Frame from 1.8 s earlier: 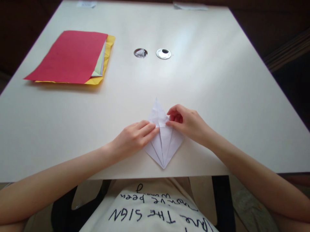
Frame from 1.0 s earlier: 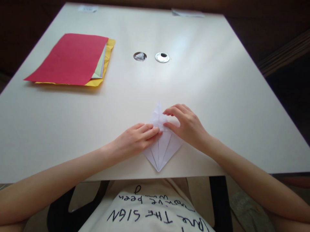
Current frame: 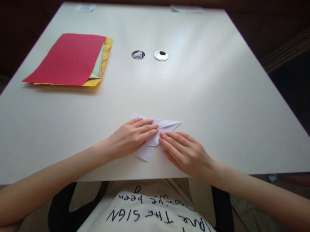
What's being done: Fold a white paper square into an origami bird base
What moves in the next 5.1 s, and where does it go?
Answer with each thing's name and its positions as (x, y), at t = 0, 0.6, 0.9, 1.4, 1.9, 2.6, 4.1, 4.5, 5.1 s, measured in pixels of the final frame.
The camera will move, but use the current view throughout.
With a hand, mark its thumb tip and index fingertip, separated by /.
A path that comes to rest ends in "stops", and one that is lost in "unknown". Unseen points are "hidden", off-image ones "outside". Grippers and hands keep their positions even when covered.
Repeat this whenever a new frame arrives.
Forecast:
folded white origami paper: (154, 135) (154, 143) (153, 150) (153, 150) (153, 150) (150, 150) (147, 151) stops
left hand: (150, 138)/(159, 132) (145, 159)/(157, 145) (148, 167)/(158, 152) (147, 168)/(159, 153) (146, 171)/(156, 151) (141, 161)/(150, 154) (118, 161)/(128, 153) (111, 162)/(121, 153) (109, 160)/(117, 155)
right hand: (167, 148)/(160, 140) (181, 158)/(171, 153) (172, 165)/(163, 156) (174, 163)/(164, 158) (168, 165)/(161, 156) (164, 165)/(154, 154) stops

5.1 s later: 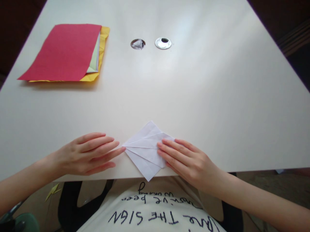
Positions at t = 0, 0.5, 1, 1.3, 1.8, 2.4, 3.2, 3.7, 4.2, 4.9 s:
left hand: (113, 159)/(121, 154) (111, 160)/(122, 156) (116, 165)/(128, 154) (118, 166)/(133, 152) (124, 168)/(140, 154) (131, 176)/(151, 160) (143, 186)/(165, 163) (145, 184)/(164, 161) (148, 190)/(165, 161) (150, 200)/(168, 162)

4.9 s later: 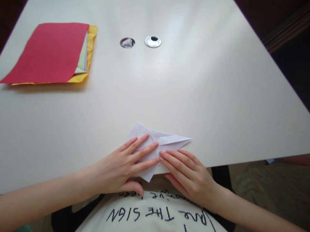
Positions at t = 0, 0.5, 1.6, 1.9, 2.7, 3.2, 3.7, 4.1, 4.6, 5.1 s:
left hand: (144, 199)/(161, 159) (145, 197)/(160, 159) (146, 196)/(162, 164) (146, 194)/(162, 165) (146, 193)/(163, 165) (148, 185)/(160, 150) (148, 181)/(159, 150) (148, 178)/(158, 151) (148, 177)/(158, 151) unknown
right hand: (170, 172)/(161, 160) (168, 173)/(161, 158) (172, 173)/(163, 162) (175, 171)/(174, 153) (162, 176)/(160, 149) (159, 177)/(160, 149) (162, 167)/(162, 148) (164, 148)/(161, 145) (164, 150)/(164, 149) (164, 150)/(164, 150)

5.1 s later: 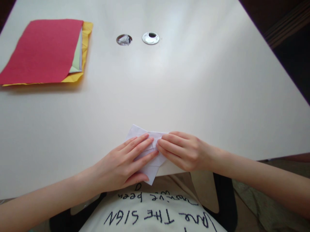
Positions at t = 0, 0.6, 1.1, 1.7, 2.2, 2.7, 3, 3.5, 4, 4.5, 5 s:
folded white origami paper: (150, 150) (151, 151) (150, 151) (150, 151) (152, 151) (152, 151) (153, 151) (153, 152) (157, 164) (159, 152) (161, 161)
right hand: (164, 152)/(164, 152) (167, 162)/(157, 151) (147, 168)/(153, 147) (149, 178)/(154, 147) (165, 181)/(165, 147) (172, 175)/(182, 140) (182, 167)/(189, 140) (185, 152)/(188, 133) (176, 153)/(173, 143) (164, 148)/(162, 126) (169, 151)/(157, 142)

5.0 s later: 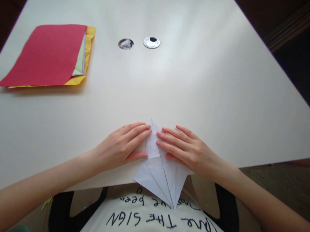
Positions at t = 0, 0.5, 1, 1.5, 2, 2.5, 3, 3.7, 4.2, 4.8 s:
left hand: (147, 154)/(152, 135) (147, 153)/(153, 129) (147, 154)/(154, 129) (147, 154)/(155, 128) (149, 154)/(154, 123) (147, 153)/(154, 127) (147, 154)/(152, 124) (143, 136)/(152, 119) (143, 133)/(153, 120) (152, 145)/(153, 123)
right hand: (168, 154)/(157, 145) (170, 155)/(162, 148) (166, 156)/(162, 154) (165, 156)/(163, 155) (165, 157)/(161, 154) stops

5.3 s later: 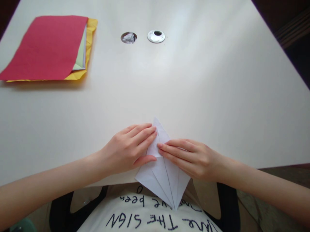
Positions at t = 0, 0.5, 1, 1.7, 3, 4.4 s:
folded white origami paper: (163, 164) (163, 164) (163, 164) (163, 165) (160, 142) (160, 141)
left hand: (156, 156)/(158, 137) (157, 156)/(158, 136) (145, 161)/(151, 144) (151, 146)/(154, 126) (153, 171)/(152, 136) (157, 185)/(158, 139)
right hand: (174, 162)/(163, 155) (173, 164)/(162, 157) (173, 162)/(163, 154) (174, 162)/(164, 155) (171, 142)/(159, 134) (173, 151)/(161, 142)

